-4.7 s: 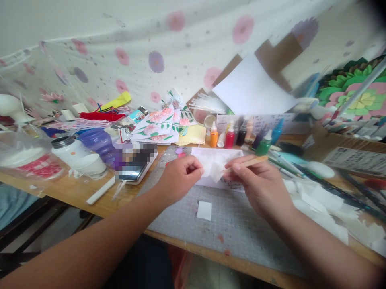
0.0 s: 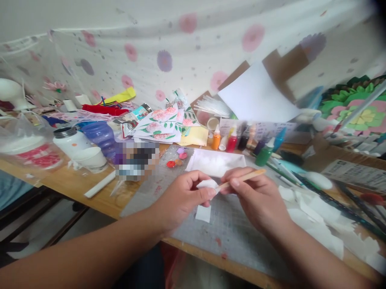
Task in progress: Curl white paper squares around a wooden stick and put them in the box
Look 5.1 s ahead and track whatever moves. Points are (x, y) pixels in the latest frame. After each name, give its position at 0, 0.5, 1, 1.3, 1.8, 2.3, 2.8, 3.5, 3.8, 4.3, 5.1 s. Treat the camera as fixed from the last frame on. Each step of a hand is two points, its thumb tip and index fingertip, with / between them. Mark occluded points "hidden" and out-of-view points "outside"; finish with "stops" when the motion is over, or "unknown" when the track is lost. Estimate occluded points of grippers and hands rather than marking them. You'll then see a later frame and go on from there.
white paper square: (208, 187) (210, 194) stops
left hand: (217, 190)/(215, 190) (220, 191)/(215, 199) (219, 192)/(214, 200) (220, 194)/(214, 201) (220, 193)/(215, 201) (221, 194)/(215, 201) (220, 194)/(215, 201) (219, 194)/(214, 202) (219, 193)/(213, 201) (215, 192)/(209, 199) (214, 191)/(208, 197)
right hand: (231, 181)/(230, 183) (236, 183)/(235, 185) (236, 185)/(233, 188) (237, 186)/(235, 189) (237, 185)/(234, 189) (236, 185)/(234, 188) (237, 186)/(234, 190) (236, 186)/(233, 191) (235, 187)/(233, 192) (230, 188)/(228, 194) (228, 188)/(225, 195)

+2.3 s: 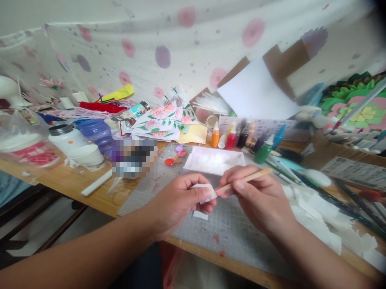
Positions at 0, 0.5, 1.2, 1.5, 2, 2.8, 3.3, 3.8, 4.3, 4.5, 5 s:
wooden stick: (245, 180) (244, 180) (245, 180) (244, 180) (241, 181) (239, 182) (241, 179) (238, 183) (245, 170) (257, 158) (261, 164)
white paper square: (206, 192) (205, 192) (206, 192) (205, 192) (206, 191) (205, 190) (209, 185) (211, 186) (212, 174) (228, 163) (234, 160)
left hand: (218, 191)/(213, 199) (217, 191)/(212, 198) (216, 191)/(211, 199) (216, 190)/(211, 198) (213, 189)/(207, 196) (212, 188)/(205, 195) (213, 192)/(208, 195) (213, 190)/(209, 196) (202, 180)/(200, 185) (192, 165)/(192, 169) (195, 175)/(200, 173)
right hand: (233, 182)/(231, 185) (234, 183)/(231, 187) (234, 183)/(230, 188) (233, 184)/(230, 188) (228, 185)/(225, 191) (226, 185)/(222, 192) (228, 181)/(225, 188) (223, 185)/(219, 191) (231, 170)/(229, 177) (239, 157)/(239, 163) (243, 161)/(242, 165)

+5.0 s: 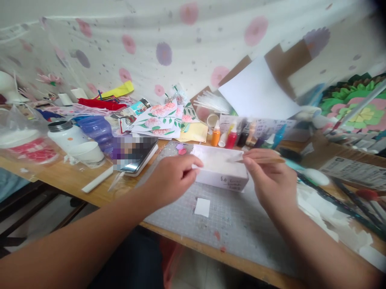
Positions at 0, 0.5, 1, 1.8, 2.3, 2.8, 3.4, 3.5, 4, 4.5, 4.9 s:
wooden stick: (263, 161) (240, 177) (246, 175) (249, 176) (245, 179) (244, 179) (254, 164) (253, 164) (253, 173) (255, 176) (257, 175)
white paper square: (203, 207) (207, 200) (207, 182) (212, 185) (210, 183) (217, 181) (225, 166) (223, 168) (219, 181) stops
left hand: (197, 172)/(201, 170) (203, 194)/(202, 197) (208, 182)/(205, 187) (216, 186)/(213, 191) (215, 188)/(210, 187) (214, 177)/(205, 183) (192, 157)/(188, 162) (192, 156)/(190, 160) (218, 178)/(216, 182) (218, 180)/(214, 184) (217, 182)/(213, 186)
right hand: (245, 159)/(243, 163) (227, 180)/(225, 189) (235, 178)/(233, 181) (235, 180)/(234, 182) (230, 180)/(224, 187) (229, 180)/(222, 185) (239, 165)/(236, 168) (239, 165)/(237, 168) (237, 177)/(235, 180) (244, 180)/(242, 179) (244, 179)/(242, 175)

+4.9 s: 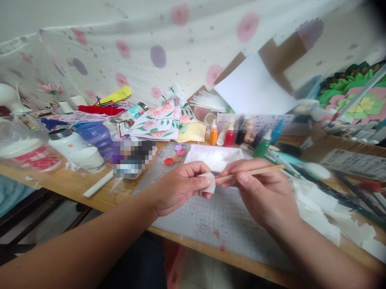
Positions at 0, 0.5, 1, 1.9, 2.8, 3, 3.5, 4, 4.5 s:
wooden stick: (250, 173) (247, 174) (247, 175) (246, 173) (250, 162) (250, 164) (246, 169) (256, 153) (282, 149)
white paper square: (207, 182) (208, 183) (209, 184) (215, 179) (216, 168) (215, 170) (216, 171) (227, 160) hidden
left hand: (212, 182)/(208, 186) (213, 182)/(209, 186) (213, 182)/(209, 186) (214, 177)/(211, 184) (192, 157)/(192, 160) (198, 160)/(198, 160) (217, 175)/(213, 179) (193, 158)/(192, 163) (191, 164)/(194, 160)
right hand: (238, 177)/(234, 174) (235, 179)/(231, 179) (231, 178)/(227, 182) (228, 176)/(223, 180) (235, 161)/(232, 165) (234, 163)/(230, 166) (229, 170)/(225, 174) (240, 152)/(238, 157) (268, 161)/(270, 165)

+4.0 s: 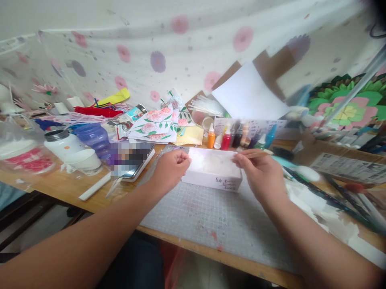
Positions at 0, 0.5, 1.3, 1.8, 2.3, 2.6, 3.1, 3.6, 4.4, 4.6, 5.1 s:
wooden stick: (251, 156) (275, 153) (274, 163) (280, 160) (283, 156) (289, 154) (221, 164) (223, 170) stops
white paper square: hidden hidden (270, 179) (270, 179) (265, 172) (267, 173) (200, 191) (202, 190) (201, 192) (198, 191) (195, 189)
left hand: (191, 161)/(191, 166) (189, 166)/(192, 162) (201, 217)/(204, 221) (195, 221)/(199, 224) (114, 171)/(119, 164) (122, 179)/(125, 170) (205, 219)/(197, 177) (205, 198)/(197, 189) (206, 195)/(202, 189) (203, 191)/(200, 195) (200, 194)/(199, 192)
right hand: (236, 155)/(235, 160) (263, 163)/(265, 167) (265, 168)/(268, 175) (265, 166)/(269, 169) (268, 161)/(269, 164) (273, 162)/(272, 164) (210, 170)/(210, 177) (211, 174)/(209, 175) (212, 178)/(209, 181) (216, 175)/(213, 179) (214, 177)/(213, 180)

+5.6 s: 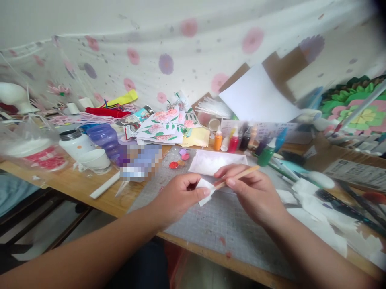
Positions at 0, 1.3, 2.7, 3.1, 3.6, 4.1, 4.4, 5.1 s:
wooden stick: (237, 177) (237, 183) (237, 184) (238, 184) (240, 179) (236, 180) (249, 161) (236, 184)
white paper square: (205, 191) (203, 188) (204, 191) (204, 190) (210, 181) (209, 181) (205, 179) (209, 185)
left hand: (212, 190)/(207, 198) (213, 191)/(209, 195) (211, 186)/(207, 190) (211, 184)/(208, 189) (207, 183)/(203, 194) (207, 188)/(207, 199) (202, 183)/(200, 193) (210, 190)/(215, 188)
right hand: (226, 180)/(224, 184) (226, 186)/(222, 189) (226, 188)/(223, 194) (226, 188)/(226, 196) (224, 182)/(220, 187) (222, 183)/(220, 188) (234, 163)/(233, 169) (222, 187)/(220, 192)

